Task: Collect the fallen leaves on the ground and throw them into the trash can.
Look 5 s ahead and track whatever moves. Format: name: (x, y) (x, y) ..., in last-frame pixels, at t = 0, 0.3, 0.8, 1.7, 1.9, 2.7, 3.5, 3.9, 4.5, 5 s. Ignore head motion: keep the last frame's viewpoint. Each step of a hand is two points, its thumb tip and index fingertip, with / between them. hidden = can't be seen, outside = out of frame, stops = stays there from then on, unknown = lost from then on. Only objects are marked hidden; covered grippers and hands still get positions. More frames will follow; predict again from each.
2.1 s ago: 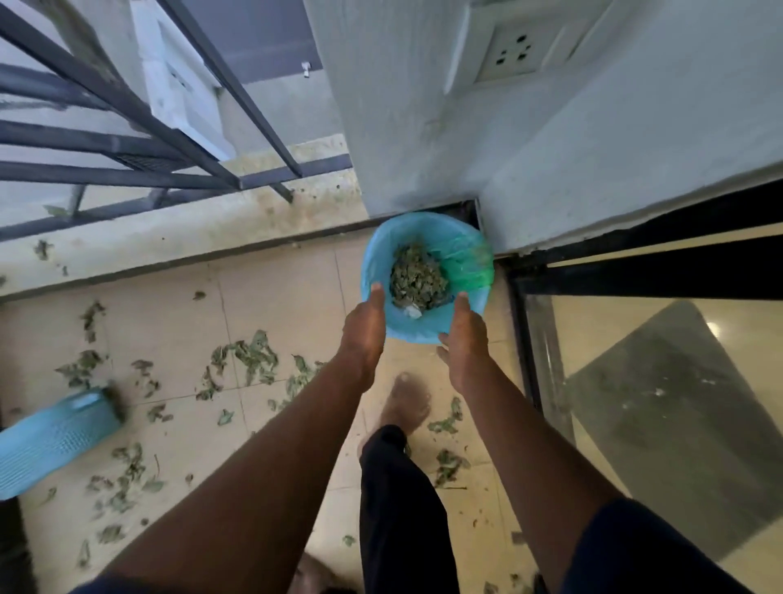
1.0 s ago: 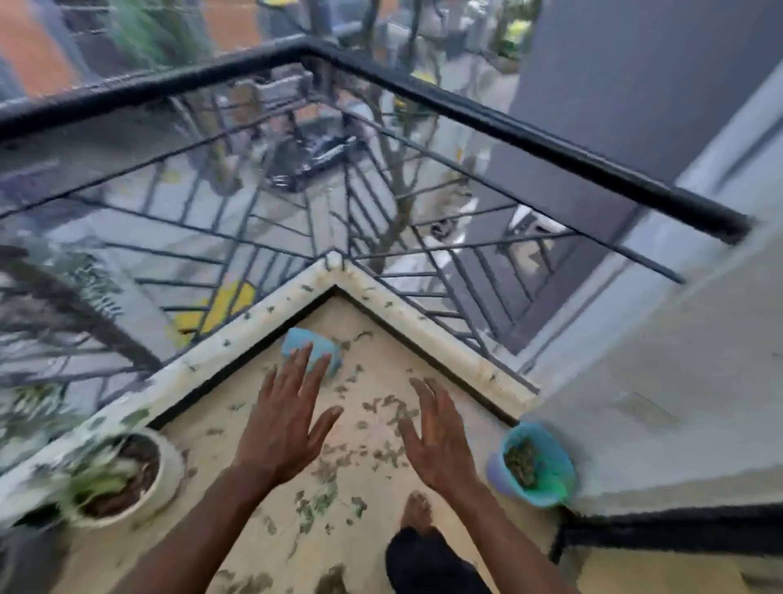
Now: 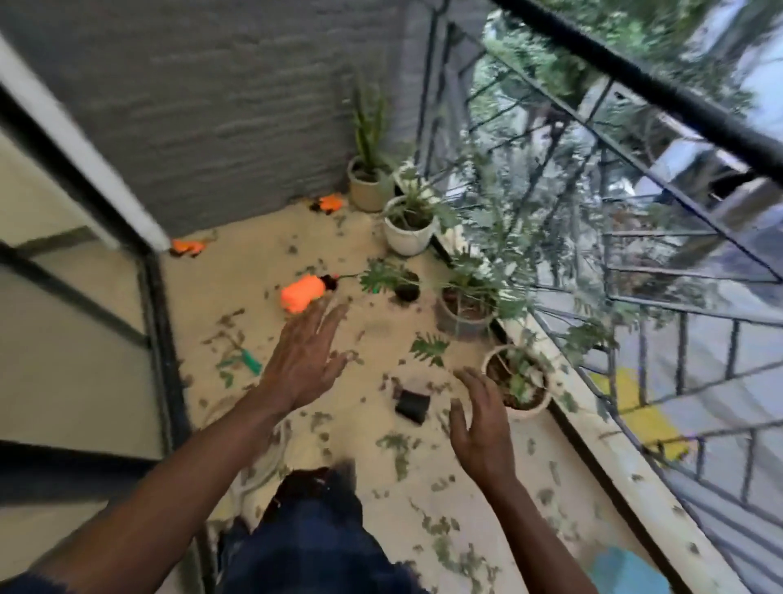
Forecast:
left hand: (346, 351)/(340, 306) (275, 326)/(261, 293) (202, 262)/(190, 244) (213, 118)/(204, 109) (219, 107)/(212, 94) (239, 159)/(244, 158) (313, 243)/(308, 235) (310, 252)/(302, 242) (326, 208)/(328, 197) (316, 191)/(320, 187)
right hand: (455, 399)/(457, 373) (386, 340)/(382, 318) (314, 264)/(313, 242) (298, 158)/(307, 149) (296, 146)/(304, 139) (273, 170)/(288, 176) (330, 237)/(343, 236) (332, 239)/(342, 236) (328, 225)/(341, 221) (329, 225)/(341, 221)

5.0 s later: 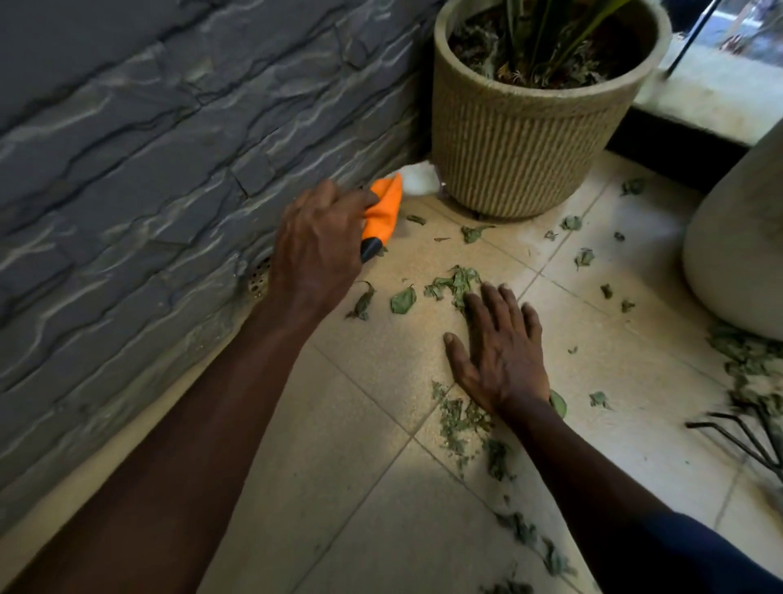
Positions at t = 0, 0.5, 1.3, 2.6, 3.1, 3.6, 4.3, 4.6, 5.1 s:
orange gardening glove with black fingertips: (379, 211) (259, 352) (253, 366) stops
handful of dry green leaves: (455, 288) (455, 288) (455, 288) (460, 340) (459, 361) (465, 381) (479, 381) (470, 379) (505, 364)
left hand: (358, 218)/(365, 192) (283, 352)/(270, 307) (419, 270)/(399, 228) (485, 282)/(501, 252) (517, 299)/(537, 271) (585, 317)/(600, 274) (576, 352)/(612, 318) (565, 324)/(558, 268) (458, 347)/(492, 305)
right hand: (451, 331)/(474, 291) (453, 335)/(476, 299) (457, 329)/(476, 294) (464, 323)/(482, 291) (487, 320)/(505, 304) (613, 334)/(656, 298) (632, 329)/(666, 298) (620, 330)/(658, 300) (607, 335)/(642, 305)

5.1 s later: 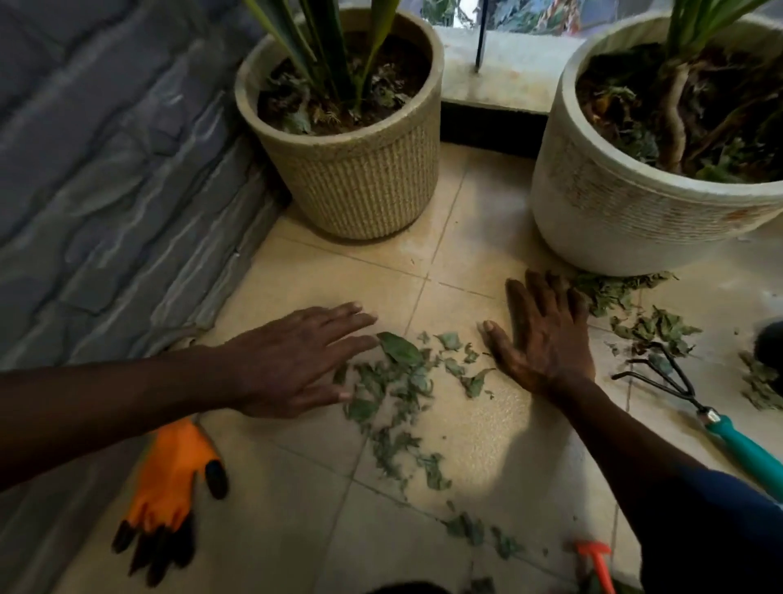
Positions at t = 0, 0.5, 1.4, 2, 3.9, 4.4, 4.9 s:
handful of dry green leaves: (401, 386) (417, 384) (412, 390) (413, 402) hidden hidden hidden
left hand: (352, 388)/(376, 333) (420, 369)/(400, 318) (375, 436)/(357, 375) (416, 405)/(399, 323) unknown
right hand: (490, 320)/(515, 280) (493, 318)/(510, 287) (402, 392)/(448, 359) (420, 417)/(449, 364) unknown

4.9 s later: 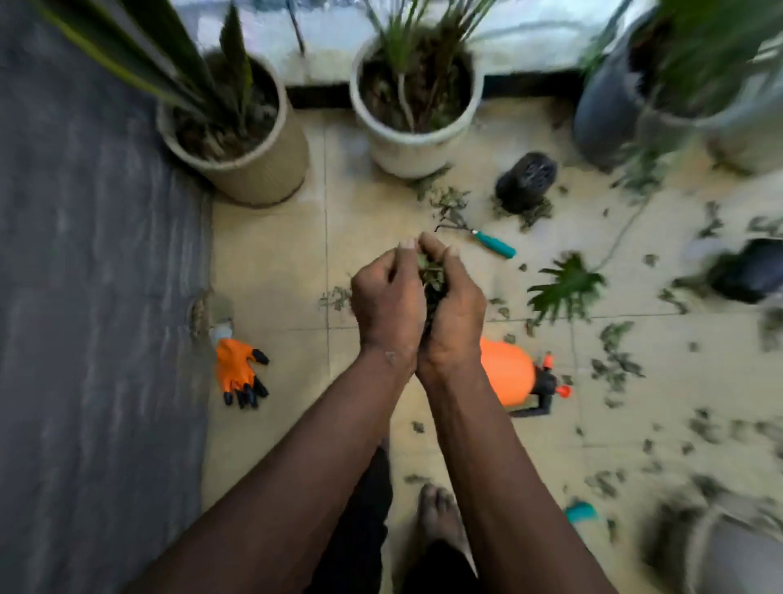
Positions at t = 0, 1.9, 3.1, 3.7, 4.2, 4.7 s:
handful of dry green leaves: (431, 279) hidden hidden outside outside outside

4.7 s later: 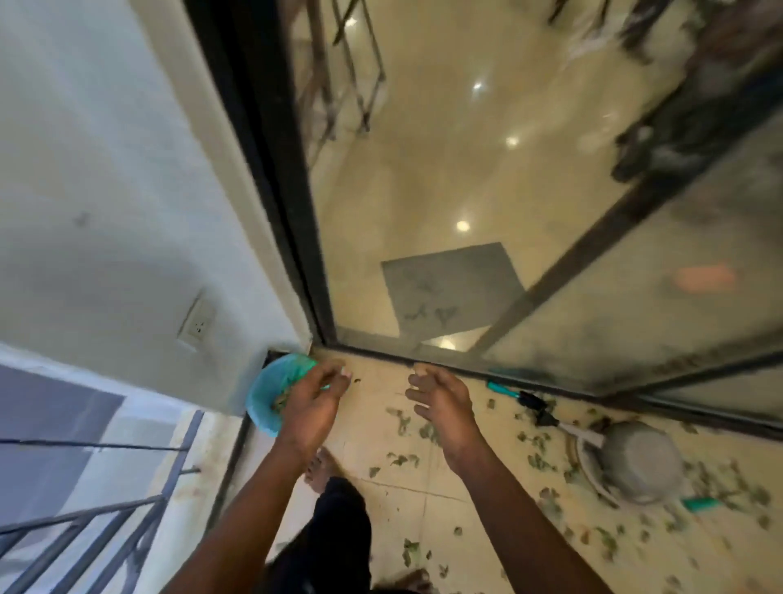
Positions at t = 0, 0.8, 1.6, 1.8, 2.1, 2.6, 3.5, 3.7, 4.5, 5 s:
left hand: (349, 370)/(352, 366) outside outside outside outside outside outside outside outside outside
right hand: (414, 378)/(410, 373) outside outside outside outside outside outside outside outside outside

